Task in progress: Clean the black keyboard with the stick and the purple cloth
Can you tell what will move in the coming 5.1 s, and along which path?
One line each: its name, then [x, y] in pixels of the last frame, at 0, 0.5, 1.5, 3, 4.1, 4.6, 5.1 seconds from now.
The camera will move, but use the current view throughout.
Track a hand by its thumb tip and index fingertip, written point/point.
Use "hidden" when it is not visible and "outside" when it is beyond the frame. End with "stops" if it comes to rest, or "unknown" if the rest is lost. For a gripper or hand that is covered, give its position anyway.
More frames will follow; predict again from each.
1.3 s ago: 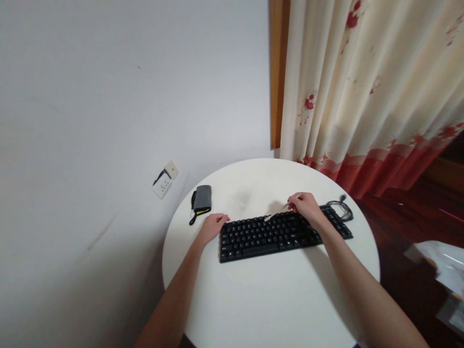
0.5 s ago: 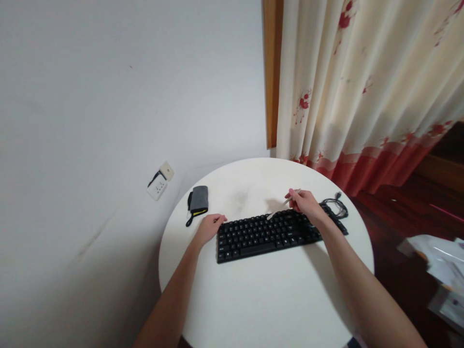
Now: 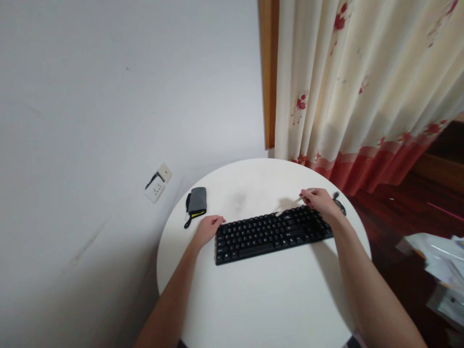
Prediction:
thin pale cleaning stick: [293, 204] [299, 206] [325, 201] [322, 201] [298, 203] [292, 205] [284, 207]
right hand: [301, 191]/[302, 200] [309, 192]/[310, 200] [342, 189]/[338, 194] [340, 186]/[334, 191] [309, 188]/[306, 195] [303, 192]/[301, 197] [295, 194]/[293, 199]

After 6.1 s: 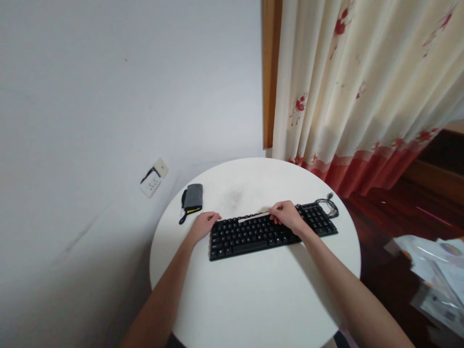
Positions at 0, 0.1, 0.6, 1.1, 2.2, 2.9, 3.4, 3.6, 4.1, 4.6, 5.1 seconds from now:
thin pale cleaning stick: [257, 216] [253, 217] [233, 222] [233, 221] [226, 226] [231, 229] [231, 230] [239, 227] [238, 227] [254, 223] [246, 226]
right hand: [268, 210]/[271, 217] [265, 212]/[268, 220] [245, 214]/[246, 218] [243, 212]/[245, 218] [236, 221]/[239, 228] [244, 222]/[247, 227] [243, 224]/[247, 229] [252, 220]/[257, 225] [250, 221]/[256, 225] [265, 217]/[273, 220] [257, 221]/[264, 223]

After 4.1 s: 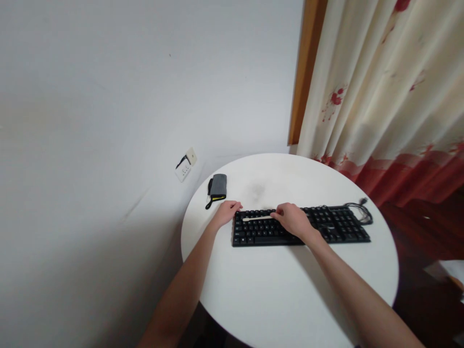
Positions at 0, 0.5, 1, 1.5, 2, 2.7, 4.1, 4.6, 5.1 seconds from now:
thin pale cleaning stick: [260, 217] [276, 217] [268, 218] [275, 217] [280, 216] [283, 217] [302, 215] [274, 216] [288, 216]
right hand: [273, 214]/[278, 218] [288, 212]/[296, 216] [279, 214]/[286, 218] [287, 214]/[294, 217] [291, 213]/[299, 216] [294, 213]/[302, 215] [315, 212]/[322, 214] [286, 212]/[294, 214] [301, 212]/[308, 214]

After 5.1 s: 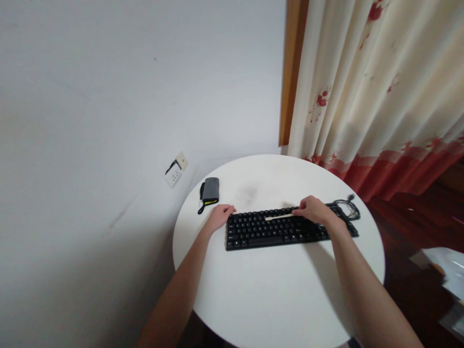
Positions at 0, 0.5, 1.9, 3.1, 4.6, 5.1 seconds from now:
thin pale cleaning stick: [282, 217] [285, 216] [254, 221] [272, 213] [309, 212] [321, 210]
right hand: [294, 212]/[301, 213] [296, 210]/[303, 211] [265, 217]/[273, 220] [278, 205]/[284, 207] [320, 205]/[323, 210] [334, 203]/[336, 207]

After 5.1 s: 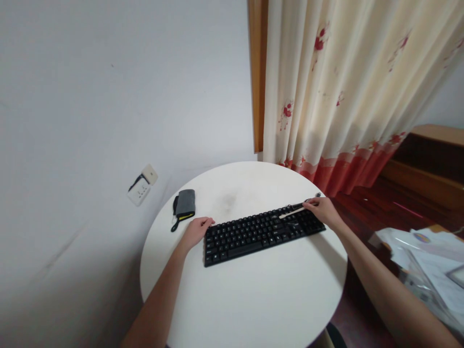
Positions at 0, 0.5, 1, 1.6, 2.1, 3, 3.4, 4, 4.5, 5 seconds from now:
thin pale cleaning stick: [294, 212] [315, 207] [315, 206] [320, 205] [295, 212] [321, 204] [305, 208] [266, 219] [230, 229] [236, 227]
right hand: [304, 204]/[306, 207] [322, 199]/[325, 203] [321, 199]/[326, 204] [326, 200]/[330, 204] [303, 205]/[308, 209] [329, 199]/[334, 202] [313, 202]/[319, 206] [275, 212]/[285, 217] [240, 219]/[250, 222] [248, 219]/[257, 223]

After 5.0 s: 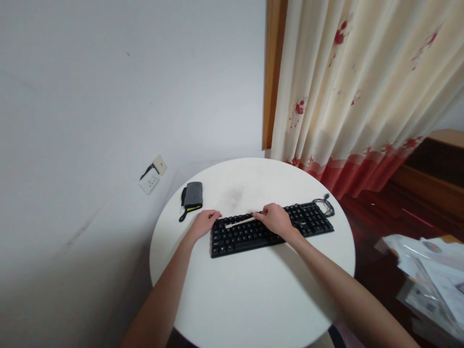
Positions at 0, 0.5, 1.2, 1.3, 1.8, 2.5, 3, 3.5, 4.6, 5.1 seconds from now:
thin pale cleaning stick: [243, 221] [301, 210] [331, 205] [330, 204] [293, 212] [228, 224] [239, 223] [223, 230] [242, 229] [233, 230]
right hand: [255, 214]/[263, 218] [311, 202]/[317, 207] [343, 197]/[346, 200] [341, 197]/[343, 199] [303, 204]/[309, 209] [239, 216]/[247, 219] [250, 215]/[258, 222] [234, 223]/[241, 228] [254, 223]/[261, 228] [247, 223]/[254, 228]

